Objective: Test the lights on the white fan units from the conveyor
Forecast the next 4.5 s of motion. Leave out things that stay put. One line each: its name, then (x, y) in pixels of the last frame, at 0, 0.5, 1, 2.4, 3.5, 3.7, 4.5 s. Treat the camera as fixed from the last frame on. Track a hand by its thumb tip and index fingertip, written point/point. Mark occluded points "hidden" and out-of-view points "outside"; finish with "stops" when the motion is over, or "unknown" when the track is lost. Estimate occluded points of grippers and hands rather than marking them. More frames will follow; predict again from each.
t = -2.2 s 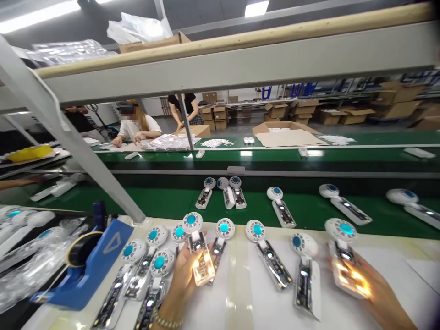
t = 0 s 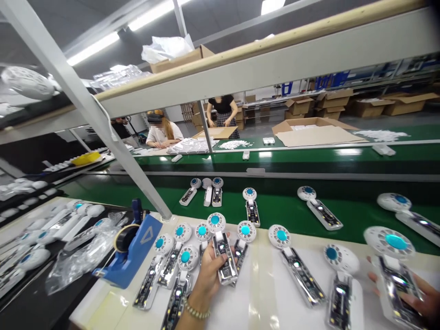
white handheld fan: (222, 247) (201, 246) (213, 197) stops
white handheld fan: hidden hidden (310, 193) (255, 199) stops
white handheld fan: (217, 192) (217, 192) (201, 187) (238, 259) (241, 262) (240, 261) (240, 258)
white handheld fan: (318, 207) (318, 207) (318, 207) (381, 273) (376, 276) (376, 276) (369, 275)
left hand: (228, 254)/(223, 235) (201, 235)/(206, 227) (211, 185)/(207, 187) (247, 258)/(237, 240) (246, 262)/(240, 245) (246, 262)/(239, 244) (248, 265)/(239, 243)

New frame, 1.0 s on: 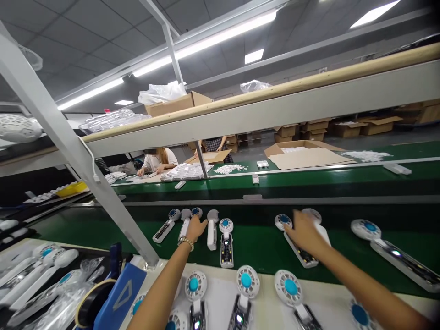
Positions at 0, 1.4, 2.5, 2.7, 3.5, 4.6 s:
white handheld fan: (317, 226) (155, 250) stops
white handheld fan: (196, 222) outside outside outside outside outside
white handheld fan: (296, 240) outside outside outside outside outside
left hand: (208, 217)/(203, 219) outside/(239, 299) outside/(243, 308) outside/(242, 306) outside/(242, 304) outside/(237, 303)
right hand: (283, 223)/(287, 214) outside/(398, 305) outside/(401, 318) outside/(401, 318) outside/(393, 315) outside/(386, 326)

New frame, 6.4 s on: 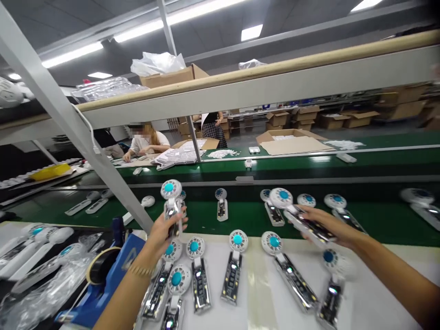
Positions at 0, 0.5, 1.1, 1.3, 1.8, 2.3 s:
white handheld fan: (173, 208) (248, 270) (249, 275) (250, 278) stops
white handheld fan: (301, 218) (368, 270) (348, 276) (347, 277) (344, 277) (343, 278)
left hand: (185, 213)/(184, 208) (251, 268)/(246, 253) (257, 281)/(249, 259) (258, 284)/(249, 259) (260, 286)/(248, 259) (262, 292)/(250, 259)
right hand: (300, 218)/(294, 211) (364, 269)/(342, 246) (351, 277)/(336, 254) (349, 277)/(336, 255) (347, 278)/(337, 255) (348, 284)/(334, 255)

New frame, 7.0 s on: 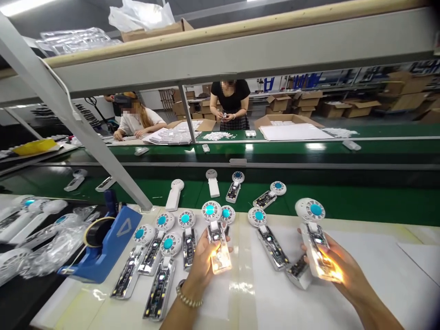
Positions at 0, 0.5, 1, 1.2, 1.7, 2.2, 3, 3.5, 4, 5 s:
white handheld fan: (217, 237) (216, 237) (216, 236) (216, 236) (218, 236) (217, 237) (215, 238) (208, 195) stops
white handheld fan: (318, 240) (318, 240) (318, 239) (318, 238) (321, 238) (321, 239) (280, 213) (246, 192) stops
white handheld fan: (235, 186) (235, 186) (235, 186) (235, 186) (235, 186) (235, 186) (235, 186) (175, 178) (175, 176) (220, 234)
white handheld fan: (301, 268) (301, 268) (301, 268) (301, 268) (301, 268) (301, 268) (301, 268) (301, 268) (317, 242) (301, 235)
left hand: (222, 239)/(220, 226) (222, 240)/(221, 229) (222, 239)/(219, 227) (221, 240)/(219, 226) (224, 244)/(220, 227) (225, 244)/(220, 227) (207, 217)/(226, 240) (187, 172)/(185, 173) (180, 176)/(177, 177) (226, 235)/(223, 221)

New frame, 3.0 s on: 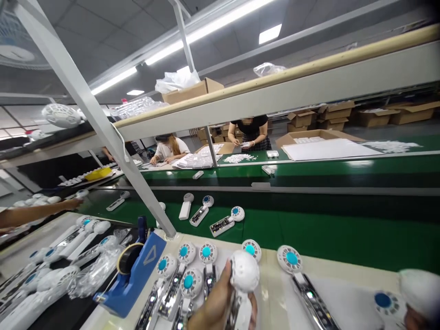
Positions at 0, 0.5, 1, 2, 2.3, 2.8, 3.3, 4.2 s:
white handheld fan: (241, 291) (178, 234) stops
white handheld fan: (322, 264) (274, 234) stops
white handheld fan: (201, 210) (198, 204) (197, 202) (246, 277) (249, 280) (267, 297) (274, 298) (269, 294)
white handheld fan: (388, 310) (388, 310) (359, 315) (349, 289) (347, 287) (346, 289) (345, 290) (345, 292)
left hand: (230, 255)/(253, 288) (210, 197)/(208, 198) (203, 201)/(201, 203) (253, 280)/(249, 259) (256, 282)/(251, 260) (273, 297)/(268, 276) (283, 300)/(272, 277) (278, 299)/(266, 270)

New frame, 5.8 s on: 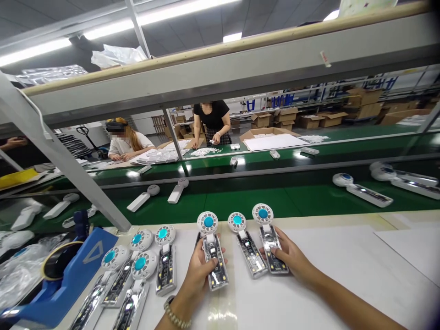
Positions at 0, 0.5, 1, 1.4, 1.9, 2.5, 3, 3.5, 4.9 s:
white handheld fan: (212, 250) (216, 273) (197, 195) stops
white handheld fan: (269, 238) (277, 263) (254, 202) (219, 203) stops
white handheld fan: (202, 237) (202, 237) (202, 237) (211, 243) (221, 244) stops
white handheld fan: (246, 244) (246, 244) (246, 244) (235, 256) (258, 237) (254, 239) (254, 240) (254, 242) (252, 243)
left hand: (220, 258)/(215, 236) (213, 230)/(232, 248) (207, 205)/(198, 205) (220, 244)/(215, 237) (226, 244)/(222, 234) (228, 251)/(224, 236) (228, 253)/(224, 236) (227, 253)/(223, 237) (229, 256)/(223, 237)
right hand: (272, 245)/(270, 225) (270, 226)/(262, 251) (253, 210)/(255, 208) (227, 253)/(230, 244) (255, 230)/(252, 232) (255, 240)/(250, 225) (254, 240)/(250, 228) (254, 242)/(249, 229) (253, 250)/(248, 229)

